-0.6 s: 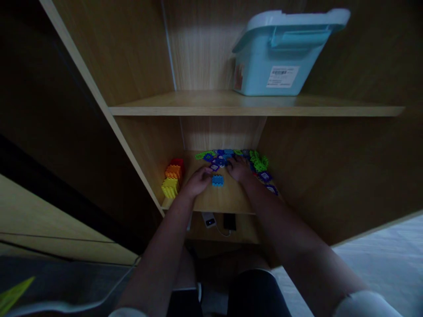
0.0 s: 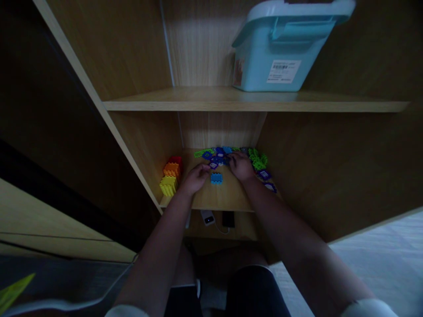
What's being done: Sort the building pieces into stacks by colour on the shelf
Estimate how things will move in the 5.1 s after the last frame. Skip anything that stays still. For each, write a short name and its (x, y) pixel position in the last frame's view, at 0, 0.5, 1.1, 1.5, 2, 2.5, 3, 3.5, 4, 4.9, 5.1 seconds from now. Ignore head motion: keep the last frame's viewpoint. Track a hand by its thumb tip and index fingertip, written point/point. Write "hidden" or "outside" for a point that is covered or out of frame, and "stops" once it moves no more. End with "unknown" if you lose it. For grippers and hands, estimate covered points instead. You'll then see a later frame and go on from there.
light blue building piece: (226, 158) (209, 163) (217, 169) (217, 175) stops
left hand: (209, 172)/(211, 169) (206, 164)/(206, 170) (210, 168)/(209, 170) (215, 184)/(216, 167) (215, 186)/(216, 168) (214, 186)/(216, 169) (214, 186)/(216, 169) (212, 177)/(214, 168) (212, 177)/(214, 168) (212, 177)/(214, 169) (212, 173)/(213, 169)
right hand: (231, 160)/(227, 155) (217, 178)/(212, 174) (220, 176)/(223, 170) (220, 180)/(224, 173) (220, 181)/(223, 174) (219, 182)/(222, 174) (220, 182)/(222, 174) (223, 173)/(228, 180) (233, 165)/(234, 163) (238, 163)/(235, 158) (230, 169)/(223, 165)

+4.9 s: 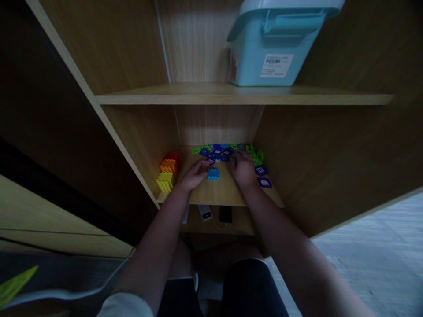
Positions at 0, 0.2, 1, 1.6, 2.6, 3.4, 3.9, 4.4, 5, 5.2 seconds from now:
light blue building piece: (233, 158) (226, 158) (210, 166) (215, 169) stops
light blue building piece: (225, 146) (225, 146) (225, 146) (225, 146) (225, 146) (225, 146) (225, 146) (223, 145) (223, 149) (216, 159)
left hand: (208, 173)/(211, 165) (208, 169)/(210, 166) (206, 166)/(204, 172) (215, 180)/(210, 161) (212, 181)/(212, 165) (214, 176)/(212, 164) (210, 167)/(210, 163) (209, 168)/(211, 164) (205, 161)/(207, 164) (205, 161)/(207, 166)
right hand: (234, 159)/(231, 154) (227, 164)/(219, 162) (213, 174)/(215, 173) (218, 174)/(224, 171) (217, 176)/(221, 173) (219, 170)/(221, 171) (223, 155)/(222, 152) (222, 150)/(221, 147) (226, 152)/(229, 149) (220, 162)/(223, 158)

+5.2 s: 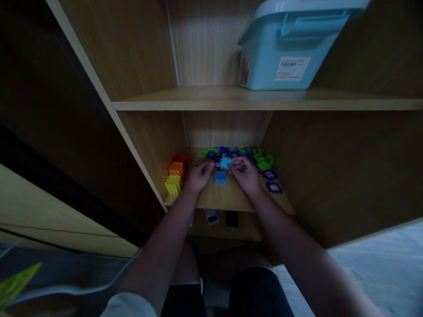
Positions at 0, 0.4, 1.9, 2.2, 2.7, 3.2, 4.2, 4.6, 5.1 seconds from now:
stack of light blue building pieces: (221, 177) (221, 177) (221, 177) (221, 177) (221, 177) (221, 177) (220, 178) (215, 177) (199, 166)
light blue building piece: (225, 163) (218, 169) (220, 174) (221, 175) (221, 174) (221, 174) hidden hidden hidden
left hand: (213, 164)/(214, 169) (214, 165)/(209, 176) (209, 161)/(215, 164) (210, 161)/(215, 165) (210, 161)/(215, 165) (210, 161)/(215, 166) (210, 162)/(214, 165) (209, 165)/(212, 170) (218, 174)/(215, 182)
right hand: (228, 166)/(231, 162) (219, 176)/(221, 167) (224, 179)/(230, 173) (225, 180)/(229, 173) (224, 180)/(228, 173) (228, 172)/(229, 172) (223, 185)/(224, 170) (216, 184)/(218, 169) (205, 170)/(204, 160)

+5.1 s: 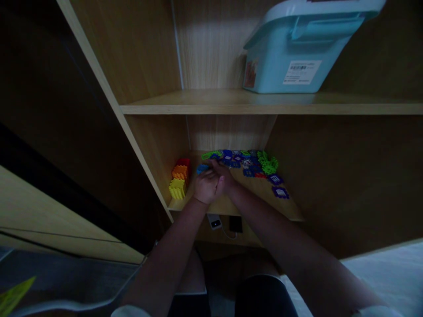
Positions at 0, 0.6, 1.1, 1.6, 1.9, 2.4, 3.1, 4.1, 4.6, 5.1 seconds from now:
left hand: (223, 178)/(220, 185) (225, 177)/(221, 186) (227, 178)/(222, 186) (226, 177)/(221, 186) (226, 176)/(222, 184) (228, 182)/(228, 177) (225, 179)/(226, 175) (225, 183)/(224, 176) (224, 183)/(225, 174) (222, 175)/(224, 169)
right hand: (209, 173)/(208, 163) (201, 169)/(201, 158) (202, 170)/(202, 159) (204, 168)/(205, 158) (225, 167)/(225, 161) (231, 175)/(228, 169) (231, 175)/(228, 177) (234, 176)/(235, 171) (239, 179)/(236, 177) (236, 183)/(234, 179)

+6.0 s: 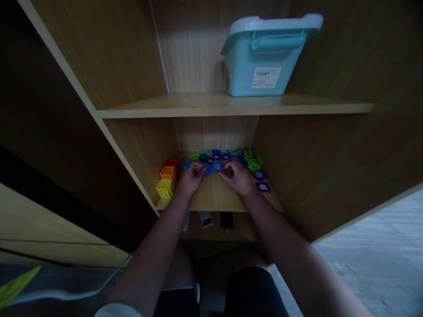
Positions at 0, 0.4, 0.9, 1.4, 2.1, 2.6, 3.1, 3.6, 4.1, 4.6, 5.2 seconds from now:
dark blue building piece: (207, 169) (208, 170) (212, 182) stops
dark blue building piece: (218, 166) (217, 167) (221, 174) (219, 172) (212, 180) stops
left hand: (205, 169)/(202, 168) (207, 170)/(204, 167) (208, 175)/(207, 179) stops
right hand: (220, 173)/(223, 169) (220, 174)/(223, 170) (223, 177)/(225, 170) (221, 177)/(225, 170) (215, 186)/(218, 177) (215, 188)/(218, 177) (216, 185)/(218, 176) (222, 177)/(221, 174) (223, 176)/(221, 173) (237, 174)/(233, 174) (228, 177)/(226, 174)

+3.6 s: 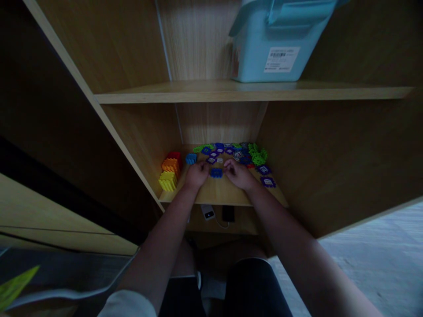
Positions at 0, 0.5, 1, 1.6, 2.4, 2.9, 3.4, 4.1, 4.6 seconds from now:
dark blue building piece: hidden hidden (237, 164) (229, 166) (234, 161) (220, 164) (208, 160) (215, 165) (217, 170)
left hand: (206, 165)/(210, 172) (207, 165)/(210, 171) (206, 165)/(210, 170) (206, 165)/(209, 170) (208, 165)/(210, 170) (216, 166)/(215, 169) (207, 163)/(205, 157) (214, 161)/(212, 167) (203, 161)/(208, 162)
right hand: (225, 171)/(225, 167) (226, 170)/(225, 167) (241, 168)/(236, 168) (231, 170)/(230, 168) (233, 162)/(232, 158) (222, 168)/(223, 161) (233, 163)/(230, 163) (215, 173)/(214, 159) (220, 174)/(221, 163)

